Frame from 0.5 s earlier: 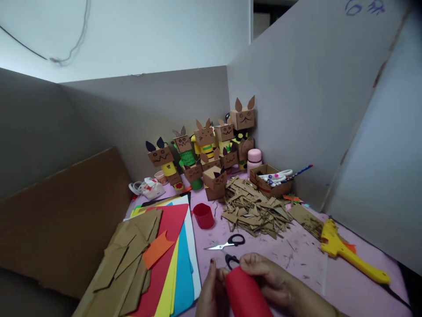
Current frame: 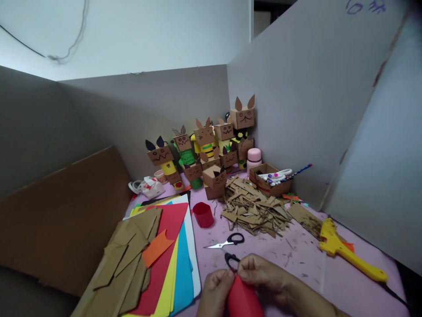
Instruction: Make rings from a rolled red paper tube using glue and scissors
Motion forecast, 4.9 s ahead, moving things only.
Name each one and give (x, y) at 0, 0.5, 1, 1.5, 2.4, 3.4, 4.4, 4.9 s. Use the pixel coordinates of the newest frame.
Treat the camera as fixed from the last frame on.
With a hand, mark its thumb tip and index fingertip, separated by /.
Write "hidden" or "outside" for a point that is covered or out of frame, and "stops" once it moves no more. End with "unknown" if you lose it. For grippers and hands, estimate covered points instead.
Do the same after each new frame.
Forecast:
red paper tube: (243, 299) (245, 297) (235, 264) (232, 265) (232, 263) (226, 266) (221, 262) (231, 261)
left hand: (236, 271)/(232, 293) (233, 266)/(231, 286) (206, 263)/(212, 255) (234, 272)/(231, 271) (230, 265)/(230, 256) (225, 264)/(230, 262) (217, 263)/(223, 254) (227, 274)/(229, 268)
right hand: (240, 281)/(242, 282) (243, 276)/(241, 274) (247, 240)/(242, 246) (236, 255)/(236, 267) (238, 260)/(234, 263) (238, 265)/(239, 275) (239, 263)/(241, 270) (241, 266)/(240, 269)

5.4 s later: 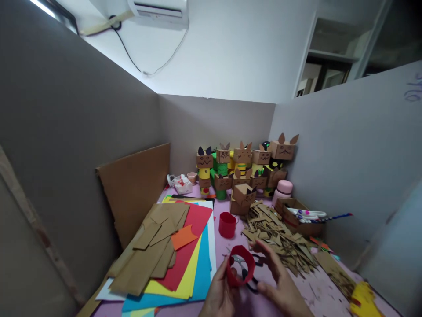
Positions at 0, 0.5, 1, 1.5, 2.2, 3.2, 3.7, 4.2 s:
red paper tube: (241, 267) (253, 269) (249, 265) (251, 269) (247, 271) (257, 260) (244, 275) hidden
short red paper tube: (228, 225) (228, 225) (228, 225) (228, 225) (228, 225) (228, 225) (228, 225) (246, 223)
right hand: (260, 281)/(256, 244) (270, 255)/(260, 242) (262, 257)/(261, 269) (265, 255)/(266, 272) (260, 262)/(264, 278) (270, 253)/(267, 263) (243, 232)/(238, 221) (256, 229)/(255, 229)

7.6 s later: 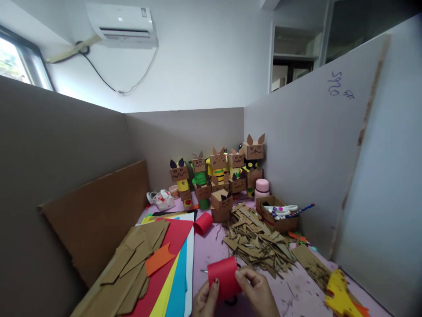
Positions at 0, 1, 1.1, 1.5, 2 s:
red paper tube: (224, 277) (220, 277) (220, 279) (225, 279) (189, 285)
left hand: (219, 280)/(223, 278) (217, 278)/(218, 274) (218, 280)/(222, 277) (223, 287)/(225, 291) (190, 278)/(187, 285)
right hand: (236, 272)/(234, 288) (234, 278)/(232, 282) (233, 277)/(233, 285) (237, 270)/(235, 282) (239, 271)/(238, 271)

